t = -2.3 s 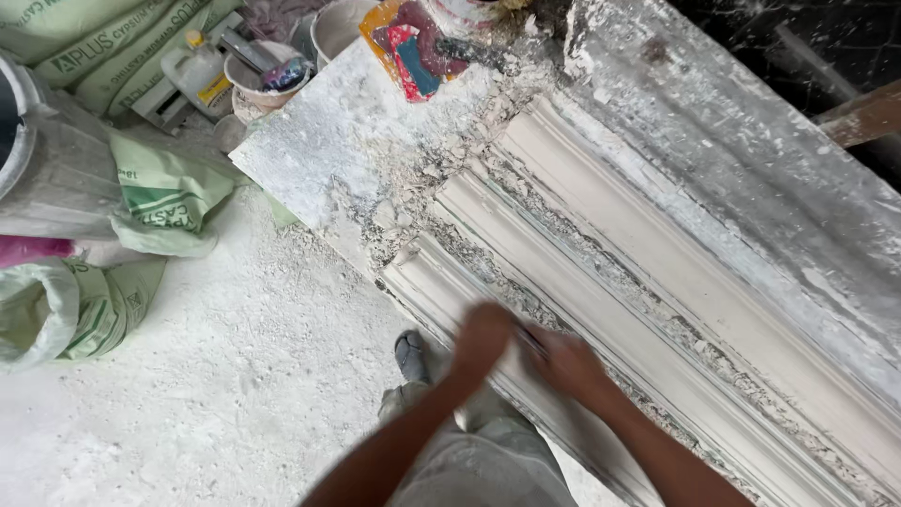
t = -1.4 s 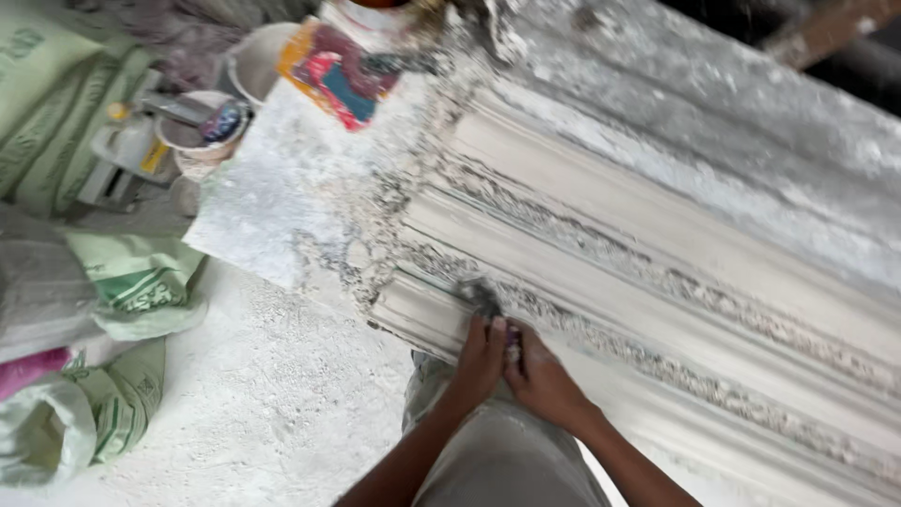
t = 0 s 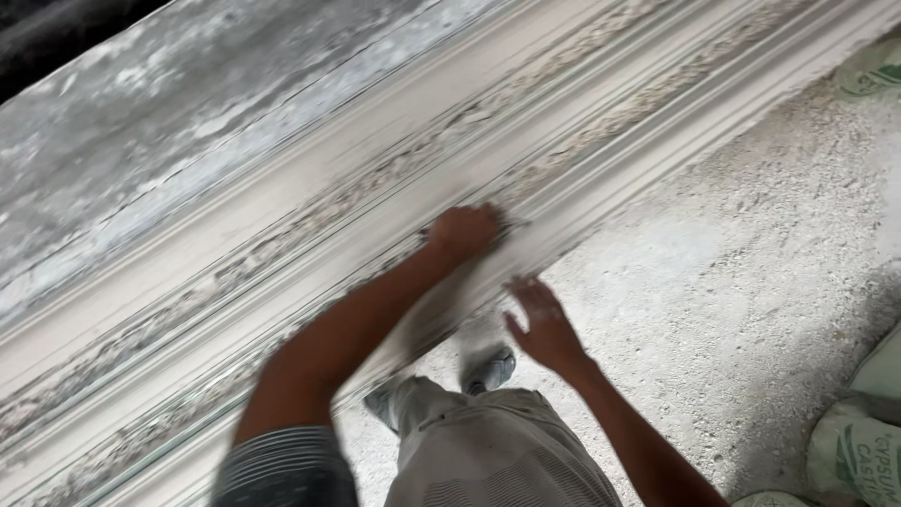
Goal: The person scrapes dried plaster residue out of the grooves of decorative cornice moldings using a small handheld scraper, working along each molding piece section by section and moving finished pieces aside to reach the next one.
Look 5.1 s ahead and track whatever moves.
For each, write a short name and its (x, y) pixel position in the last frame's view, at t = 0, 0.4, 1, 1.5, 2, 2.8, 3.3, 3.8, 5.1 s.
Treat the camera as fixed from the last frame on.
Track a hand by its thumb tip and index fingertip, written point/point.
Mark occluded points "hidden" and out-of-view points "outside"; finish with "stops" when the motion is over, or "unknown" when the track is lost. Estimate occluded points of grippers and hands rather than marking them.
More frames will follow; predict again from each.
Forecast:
metal scraper with purple and yellow handle: (490, 225) (585, 167) (795, 33) outside outside outside outside outside outside
left hand: (490, 231)/(484, 216) (582, 179)/(572, 170) (798, 33)/(784, 33) outside outside outside outside outside outside
right hand: (507, 314)/(508, 285) (642, 226)/(649, 203) (811, 90)/(813, 74) outside outside outside outside outside outside

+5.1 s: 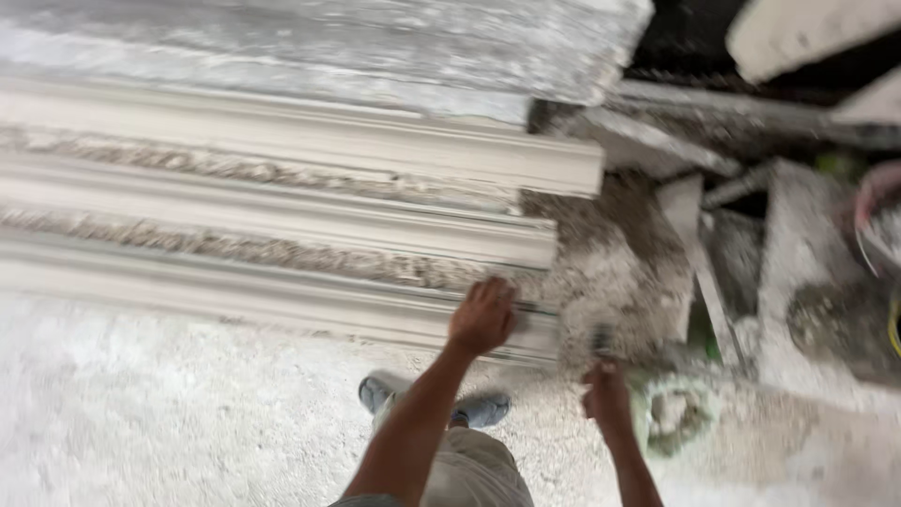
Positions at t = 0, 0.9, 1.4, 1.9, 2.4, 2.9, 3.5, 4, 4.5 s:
metal scraper with purple and yellow handle: (602, 355) (20, 429) outside outside outside outside outside outside outside
left hand: (515, 310)/(514, 286) (33, 428)/(45, 435) outside outside outside outside outside outside outside
right hand: (595, 364)/(592, 358) (135, 396)/(137, 385) outside outside outside outside outside outside outside

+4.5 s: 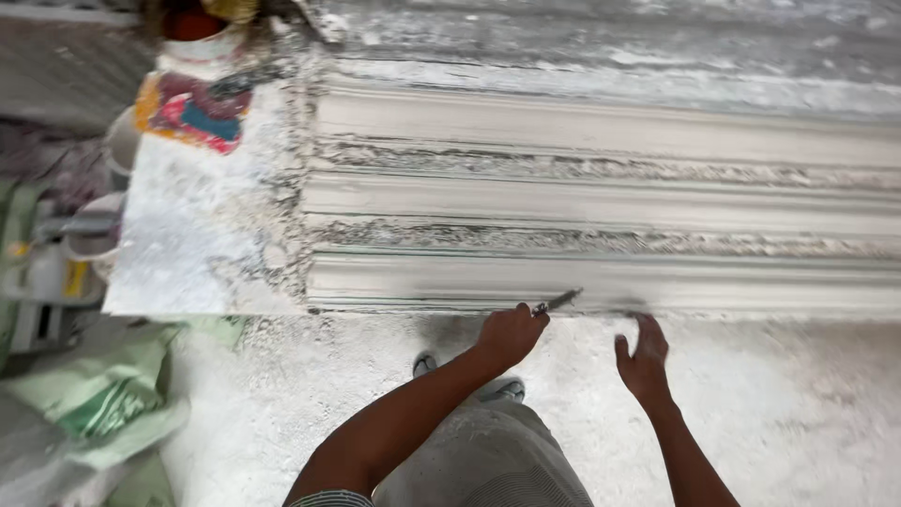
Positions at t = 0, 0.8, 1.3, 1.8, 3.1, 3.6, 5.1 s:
metal scraper with purple and yellow handle: (549, 304) (666, 305) (639, 305) (683, 318) (859, 312) outside outside
left hand: (536, 328)/(535, 321) (657, 323)/(655, 318) (626, 319)/(636, 303) (667, 335)/(681, 323) (853, 325)/(857, 316) outside outside
right hand: (618, 335)/(637, 309) (669, 382)/(667, 367) (748, 400)/(741, 385) (815, 435)/(814, 420) outside outside outside

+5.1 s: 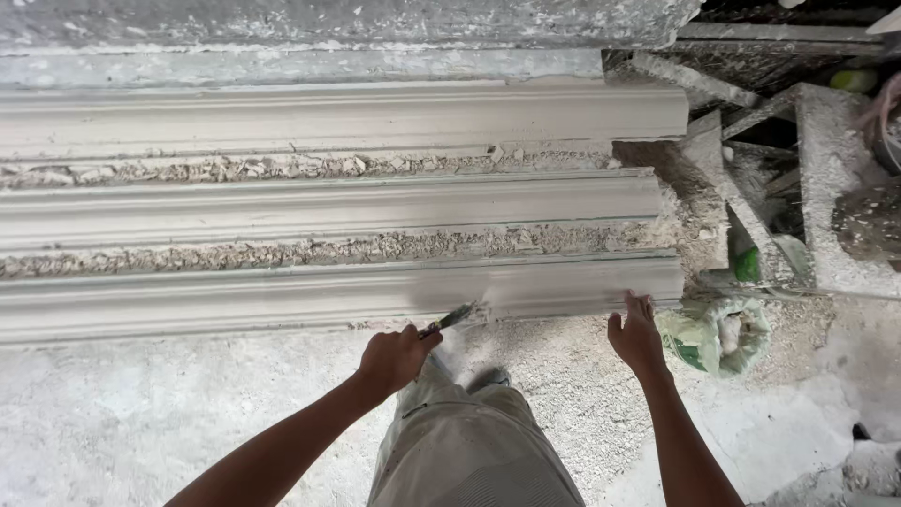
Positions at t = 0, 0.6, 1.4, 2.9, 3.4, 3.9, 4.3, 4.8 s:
metal scraper with purple and yellow handle: (442, 324) (455, 318) (460, 320) (470, 331) (464, 322) (484, 317) (500, 315) (484, 319)
left hand: (437, 347)/(448, 334) (445, 341)/(459, 330) (431, 339)/(448, 328) (445, 356)/(451, 342) (458, 345)/(465, 335) (459, 338)/(469, 328) (473, 333)/(485, 324) (489, 340)/(490, 334)
right hand: (611, 310)/(627, 284) (618, 313)/(628, 284) (647, 304)/(669, 281) (639, 308)/(682, 288) (638, 302)/(682, 282) (637, 301)/(682, 278) (641, 305)/(681, 279) (643, 309)/(673, 286)

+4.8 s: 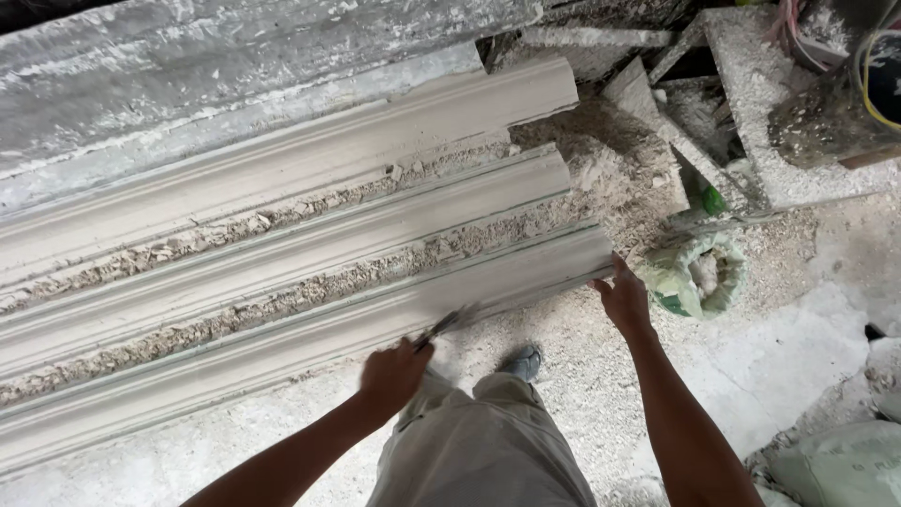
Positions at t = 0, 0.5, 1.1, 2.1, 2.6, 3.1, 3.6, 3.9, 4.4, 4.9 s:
metal scraper with purple and yellow handle: (434, 331) (440, 333) (605, 288) (286, 460) outside outside outside outside outside outside
left hand: (442, 351)/(444, 344) (434, 358)/(434, 350) (608, 296)/(596, 298) (292, 480)/(286, 454) outside outside outside outside outside outside
right hand: (587, 279)/(612, 248) (588, 279)/(607, 250) (614, 298)/(617, 288) (369, 412)/(390, 405) (110, 472)/(136, 466) outside outside outside outside outside

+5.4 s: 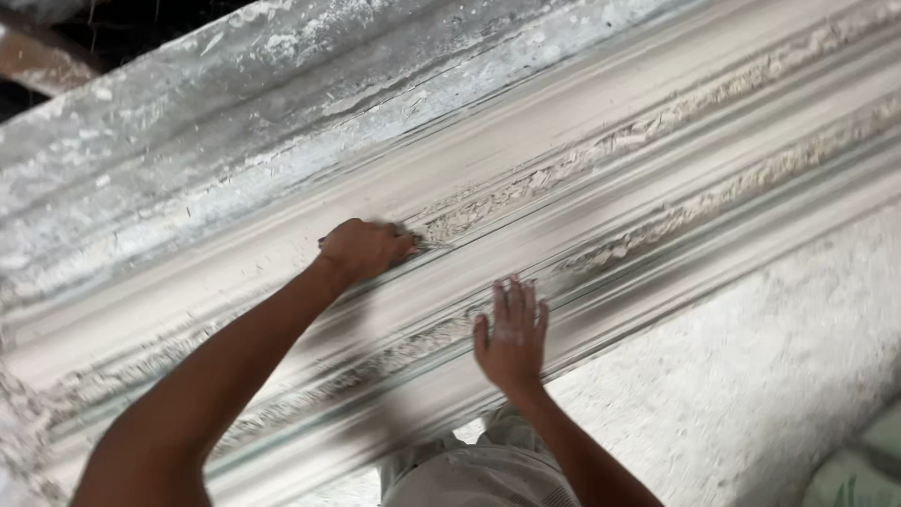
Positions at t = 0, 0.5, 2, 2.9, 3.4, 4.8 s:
metal scraper with purple and yellow handle: (405, 244) (330, 279) (587, 166) (604, 133) (622, 128) (696, 114)
left hand: (412, 253)/(406, 246) (326, 299)/(326, 273) (565, 179)/(568, 175) (595, 142)/(583, 133) (606, 125)/(611, 117) (668, 128)/(697, 108)
right hand: (481, 315)/(501, 285) (604, 238)/(611, 206) (609, 252)/(620, 217) (755, 184)/(758, 158) (807, 161)/(807, 138) (803, 165)/(805, 147)

